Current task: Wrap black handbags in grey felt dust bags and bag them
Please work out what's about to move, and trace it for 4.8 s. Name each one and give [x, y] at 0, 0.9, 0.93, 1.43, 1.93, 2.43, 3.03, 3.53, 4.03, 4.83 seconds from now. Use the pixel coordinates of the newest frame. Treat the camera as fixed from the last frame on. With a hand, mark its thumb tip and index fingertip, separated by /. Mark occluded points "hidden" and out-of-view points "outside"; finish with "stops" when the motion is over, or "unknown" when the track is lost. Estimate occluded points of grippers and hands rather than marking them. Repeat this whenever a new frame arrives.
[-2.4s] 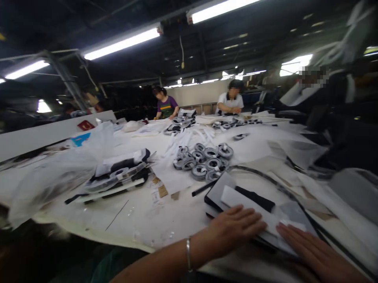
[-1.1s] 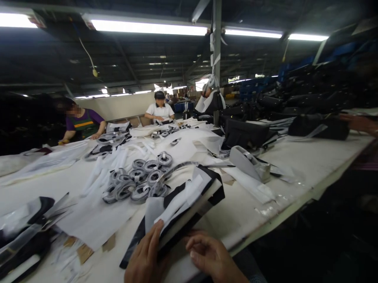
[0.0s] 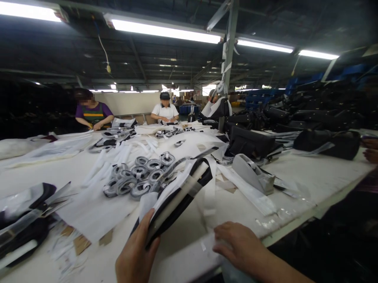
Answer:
black handbag with protective wrapping: [176, 200] [177, 198] [177, 198] [187, 202] [213, 229] [210, 230] [212, 227] [211, 234] [209, 232] [210, 225]
translucent white wrapping strip: [210, 197] [198, 242] [195, 244] [195, 244] [198, 211] [199, 195] [192, 186] [196, 245] [209, 245] [191, 192]
left hand: [150, 233]/[150, 210] [156, 231]/[157, 207] [155, 231]/[157, 207] [161, 233]/[170, 211] [186, 254]/[198, 243] [189, 263]/[200, 250] [191, 258]/[199, 248] [188, 263]/[197, 249] [190, 263]/[199, 249] [191, 256]/[199, 246]
right hand: [217, 232]/[216, 231] [209, 217]/[207, 204] [212, 215]/[210, 202] [192, 260]/[186, 228] outside/[209, 271] [193, 188]/[197, 190] [192, 172]/[197, 173] [199, 217]/[197, 209] [194, 213]/[194, 213] [185, 177]/[190, 179]

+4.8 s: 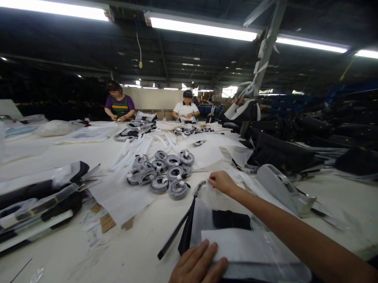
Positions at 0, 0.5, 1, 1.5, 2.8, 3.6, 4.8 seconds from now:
translucent white wrapping strip: [210, 197] [211, 196] [211, 224] [215, 230] [211, 195] [211, 223] [212, 226]
left hand: [217, 268]/[226, 259] [218, 270]/[226, 260] [212, 272]/[225, 258] [209, 271]/[221, 255] [211, 267]/[217, 256] [213, 272]/[219, 254] [209, 275]/[219, 259]
right hand: [206, 179]/[211, 182] [211, 180]/[213, 185] [218, 240]/[212, 245] [222, 256]/[214, 253] [212, 181]/[211, 183] [218, 241]/[210, 243] [219, 217]/[213, 209]

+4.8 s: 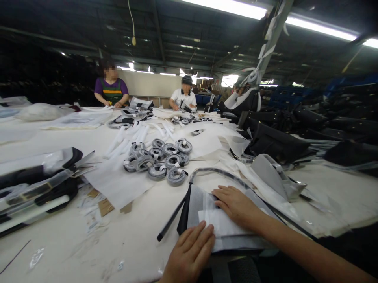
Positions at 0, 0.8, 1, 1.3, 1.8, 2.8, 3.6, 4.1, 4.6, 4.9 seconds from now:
right hand: [216, 202]/[210, 194] [200, 201]/[199, 203] [204, 200]/[200, 198] outside/[232, 276] [209, 197]/[207, 199] [203, 190]/[199, 193] [245, 250]/[239, 237] [234, 275]/[221, 268] outside outside

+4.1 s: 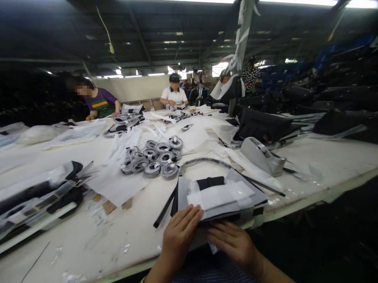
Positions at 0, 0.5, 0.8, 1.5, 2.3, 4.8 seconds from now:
right hand: [219, 241]/[208, 238] [215, 275]/[203, 267] [206, 268]/[201, 264] [198, 229]/[198, 231] [206, 234]/[194, 232] [300, 150]/[291, 154]

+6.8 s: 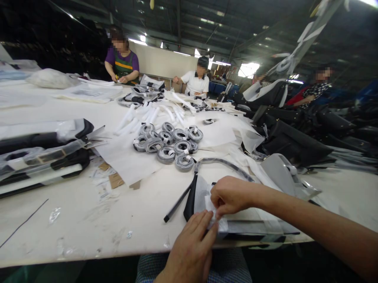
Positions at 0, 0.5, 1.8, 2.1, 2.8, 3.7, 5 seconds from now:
black handbag with protective wrapping: [236, 214] [237, 212] hidden [227, 206] [234, 206] [222, 195] [220, 199]
piece of clear tape: [215, 214] [214, 211] [217, 205] [218, 212] [220, 213] hidden hidden
right hand: [218, 216]/[219, 211] [215, 216]/[217, 202] [209, 211]/[203, 182] [209, 200]/[204, 183] [226, 186]/[217, 178] unknown

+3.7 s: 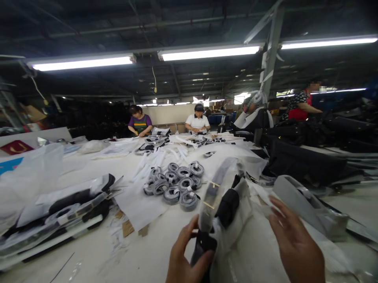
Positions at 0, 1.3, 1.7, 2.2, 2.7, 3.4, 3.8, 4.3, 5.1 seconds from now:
black handbag with protective wrapping: [224, 232] [223, 232] [231, 229] [234, 232] [239, 236] [224, 215] [211, 211] [211, 204] [208, 214]
small brown cardboard strip: hidden hidden hidden hidden hidden hidden [254, 203] [253, 202] [237, 182]
left hand: [206, 247]/[194, 214] [210, 200]/[221, 202] [219, 183]/[226, 187] [230, 171]/[229, 183] [236, 173]/[231, 181] [212, 156]/[200, 151] [205, 171]/[195, 166] [208, 170]/[199, 168] [207, 170]/[199, 167]

